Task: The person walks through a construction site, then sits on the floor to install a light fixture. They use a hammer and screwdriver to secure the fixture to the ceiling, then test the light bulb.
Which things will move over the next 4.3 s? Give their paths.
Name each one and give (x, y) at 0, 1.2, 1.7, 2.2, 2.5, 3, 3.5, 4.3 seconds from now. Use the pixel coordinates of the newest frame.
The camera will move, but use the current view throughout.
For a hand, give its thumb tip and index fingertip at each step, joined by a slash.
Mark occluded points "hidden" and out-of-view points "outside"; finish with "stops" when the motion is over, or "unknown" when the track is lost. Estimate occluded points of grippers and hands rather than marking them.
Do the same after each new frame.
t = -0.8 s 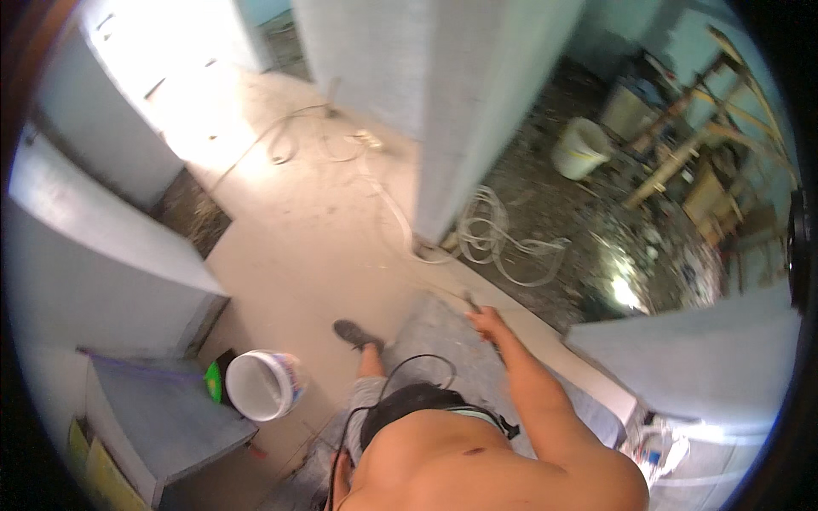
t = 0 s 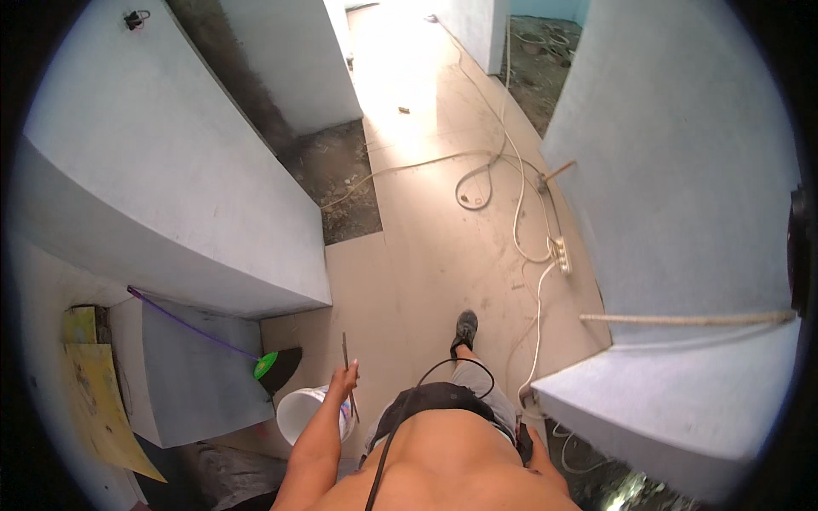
claw hammer: hidden (514, 205) (516, 137) (513, 92) (488, 63) (457, 30) (362, 26) hidden
bunch of thin metal rods: (348, 373) (341, 177) (378, 142) (389, 102) (386, 65) (380, 34) (351, 27) hidden
left hand: (356, 362)/(357, 377) (345, 166)/(347, 178) (385, 140)/(386, 147) (394, 99)/(393, 108) (391, 62)/(391, 71) (385, 31)/(385, 38) (355, 23)/(358, 30) (396, 32)/(400, 33)
right hand: (517, 427)/(516, 435) (506, 203)/(507, 209) (508, 134)/(510, 138) (504, 90)/(506, 93) (497, 82)/(497, 84) (454, 32)/(456, 33) (365, 23)/(369, 24) (337, 60)/(338, 61)

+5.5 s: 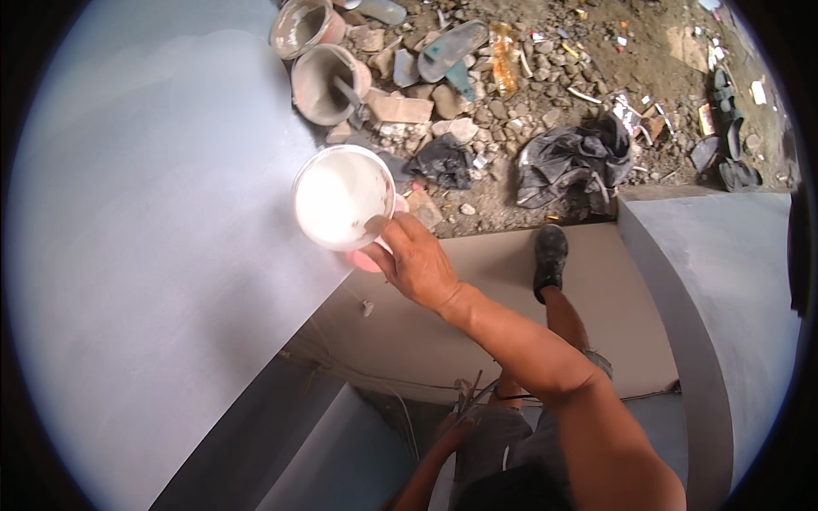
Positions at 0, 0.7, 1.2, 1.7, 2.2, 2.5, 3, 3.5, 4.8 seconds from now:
claw hammer: (461, 401) (473, 403) (478, 393) (485, 391) (488, 388) (485, 384) (492, 377) (486, 383) (481, 419)
bunch of thin metal rods: (473, 393) (482, 393) (490, 383) (495, 379) (497, 376) (496, 369) (503, 367) (498, 377) (475, 406)
small white paint tub with blue label: (344, 198) (333, 241) (415, 196) (541, 66) (632, 13) outside (594, 18) (550, 56) (368, 333)
left hand: (472, 421)/(462, 423) (482, 419)/(474, 419) (488, 413)/(479, 413) (495, 409)/(486, 411) (497, 406)/(488, 407) (496, 402)/(488, 404) (504, 396)/(495, 397) (496, 389)/(472, 370) (486, 421)/(487, 422)
right hand: (373, 248)/(376, 223) (366, 289)/(370, 265) (471, 209)/(460, 223) (593, 92)/(569, 111) (661, 50)/(640, 68) (663, 36)/(646, 55) (650, 46)/(632, 77) (601, 46)/(610, 60) (422, 326)/(414, 314)

